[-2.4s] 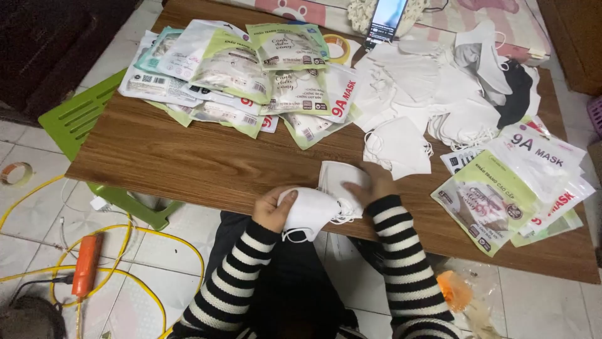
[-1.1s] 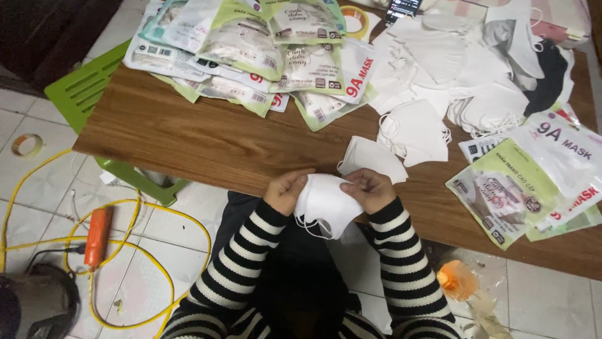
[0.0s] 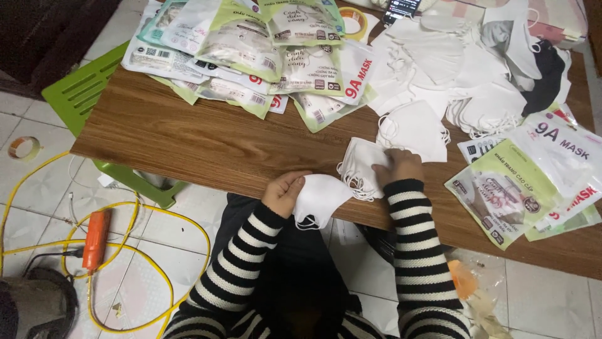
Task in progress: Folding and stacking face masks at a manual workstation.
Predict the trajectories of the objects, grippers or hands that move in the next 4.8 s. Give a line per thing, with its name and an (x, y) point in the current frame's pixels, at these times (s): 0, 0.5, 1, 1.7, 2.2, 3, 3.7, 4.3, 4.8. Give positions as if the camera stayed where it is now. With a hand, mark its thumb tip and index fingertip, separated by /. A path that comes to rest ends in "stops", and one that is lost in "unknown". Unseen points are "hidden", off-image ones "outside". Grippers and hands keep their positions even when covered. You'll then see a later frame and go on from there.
white folded face mask: (366, 165) (354, 185) (324, 199) hidden hidden hidden hidden hidden hidden
white folded face mask: hidden hidden (374, 162) (367, 165) (370, 165) (364, 166) (320, 195) hidden hidden
white folded face mask: hidden hidden hidden hidden hidden hidden (379, 163) (366, 164) (366, 167)
left hand: (301, 176)/(309, 173) (296, 173)/(301, 171) (299, 171)/(306, 169) (298, 174)/(301, 168) (301, 178)/(303, 171) (297, 173)/(301, 167) (305, 175)/(305, 164) (297, 171)/(299, 162) (299, 170)/(300, 164)
right hand: (376, 167)/(387, 154) (367, 172)/(373, 168) (335, 182)/(342, 180) (376, 166)/(393, 153) (386, 161)/(396, 155) (388, 155)/(391, 154) (334, 176)/(336, 174) (377, 168)/(394, 152) (386, 159)/(392, 158)

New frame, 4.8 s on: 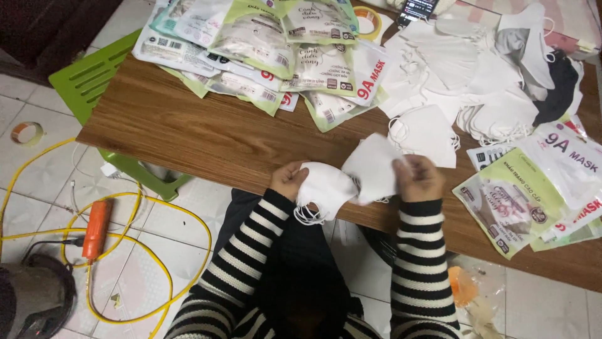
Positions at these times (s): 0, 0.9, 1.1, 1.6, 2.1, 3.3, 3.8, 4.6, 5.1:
white folded face mask: (373, 168) (326, 192) hidden hidden hidden hidden hidden hidden hidden
white folded face mask: hidden (378, 165) (378, 165) (372, 167) (337, 191) (325, 191) hidden hidden hidden
white folded face mask: hidden hidden hidden hidden (384, 157) (374, 164) (374, 164) (367, 174) (326, 192)
right hand: (394, 161)/(401, 159) (344, 175)/(347, 172) (389, 161)/(394, 154) (390, 161)/(397, 155) (352, 173)/(357, 166) (381, 167)/(396, 150) (381, 166)/(398, 147) (386, 162)/(389, 159) (333, 179)/(341, 174)

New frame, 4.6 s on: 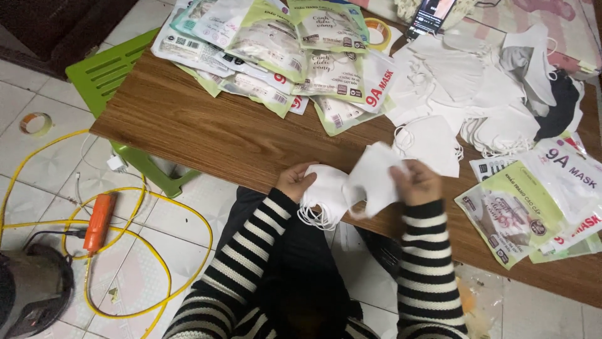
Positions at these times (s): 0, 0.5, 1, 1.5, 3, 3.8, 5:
white folded face mask: (373, 179) (332, 195) hidden hidden hidden hidden hidden
white folded face mask: hidden (384, 169) (384, 169) (380, 171) (336, 192) hidden hidden
white folded face mask: hidden hidden hidden hidden (382, 170) (381, 173) (333, 193)
left hand: (315, 173)/(316, 163) (313, 170)/(316, 165) (312, 171)/(313, 157) (317, 181)/(322, 175) stops
right hand: (392, 169)/(396, 166) (339, 183)/(346, 178) (385, 163)/(393, 156) (383, 172)/(402, 159) (387, 174)/(402, 163) (404, 171)/(405, 169) (354, 176)/(353, 173)

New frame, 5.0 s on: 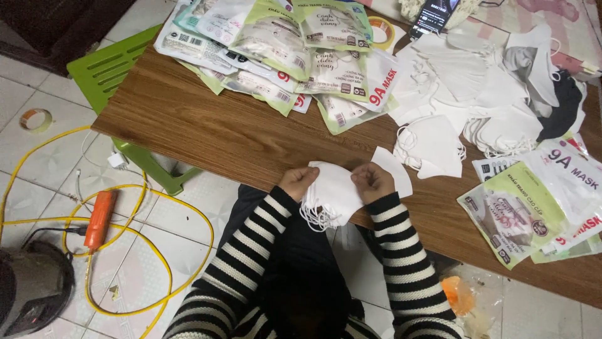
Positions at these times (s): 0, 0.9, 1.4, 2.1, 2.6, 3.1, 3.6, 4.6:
white folded face mask: (393, 169) (393, 169) (383, 175) (377, 177) (396, 177) (335, 200) hidden hidden
right hand: (356, 176)/(355, 172) (357, 176)/(356, 171) (393, 182)/(404, 176) (398, 199)/(388, 179) (426, 167)/(423, 163) (333, 173)/(337, 171) (383, 148)/(387, 146) (438, 144)/(447, 142)

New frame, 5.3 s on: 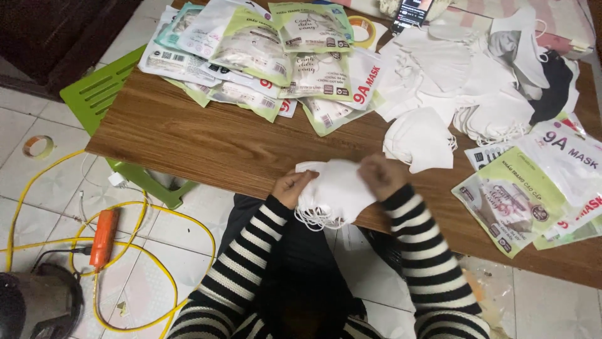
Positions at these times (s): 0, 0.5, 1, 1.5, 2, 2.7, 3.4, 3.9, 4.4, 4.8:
bunch of white face masks: (322, 193) (330, 193) (330, 193) (323, 196) (326, 194) (329, 194) (326, 193) (329, 194) (351, 175) (309, 189)
small pile of white face masks: (419, 139) (419, 139) (419, 139) (419, 139) (419, 139) (418, 135) (404, 157) stops
white folded face mask: hidden (419, 133) (425, 143) (343, 191) (333, 193) hidden hidden hidden hidden hidden
white folded face mask: hidden hidden hidden hidden hidden hidden hidden hidden (404, 156) (414, 165)
left hand: (309, 172)/(316, 173) (309, 175)/(312, 175) (310, 177)/(311, 177) (308, 176)/(311, 178) (305, 174)/(311, 177) (307, 172)/(309, 172) (304, 174)/(307, 174) (308, 173)/(308, 174) (340, 154)/(336, 150) (283, 172)/(289, 167)
right hand: (357, 171)/(357, 164) (415, 149)/(426, 140) (440, 145)/(448, 145) (352, 175)/(357, 172) (344, 174)/(350, 178) (386, 157)/(411, 136) (427, 162)/(465, 149) (405, 158)/(421, 144) (409, 157)/(422, 150) (410, 159)/(432, 150)

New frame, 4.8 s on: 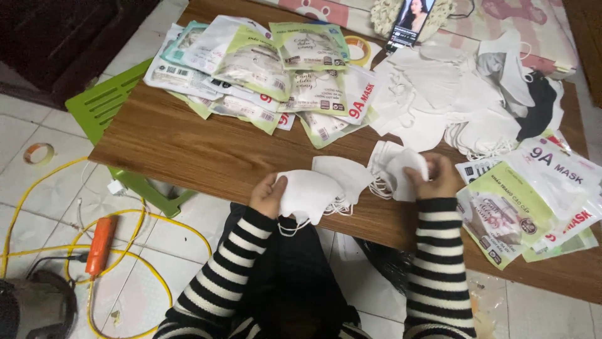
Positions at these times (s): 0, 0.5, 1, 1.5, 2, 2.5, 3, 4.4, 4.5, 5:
bunch of white face masks: (306, 196) (293, 209) (293, 214) (285, 205) (286, 194) (291, 199) (331, 194) (329, 199) stops
stack of folded white masks: (344, 180) (344, 180) (344, 180) (344, 180) (335, 181) (360, 179) (393, 171) (403, 164) stops
white folded face mask: (407, 173) (297, 209) hidden hidden hidden hidden hidden hidden hidden hidden
white folded face mask: hidden hidden hidden hidden hidden hidden (398, 167) (333, 198) (340, 191) (329, 197)
left hand: (281, 179)/(287, 174) (276, 187)/(282, 185) (284, 193)/(290, 190) (270, 183)/(277, 177) (260, 180)/(256, 167) (275, 188)/(276, 177) (320, 183)/(327, 174) (314, 176)/(322, 183) (314, 175)/(321, 182) (313, 170)/(320, 183)
right hand: (404, 168)/(424, 159) (295, 195)/(304, 188) (289, 198)/(298, 191) (289, 196)/(292, 179) (332, 178)/(346, 150) (364, 178)/(376, 155) (404, 169)/(420, 147) (348, 179)/(347, 175) (358, 172)/(359, 168) (336, 174)/(337, 172)

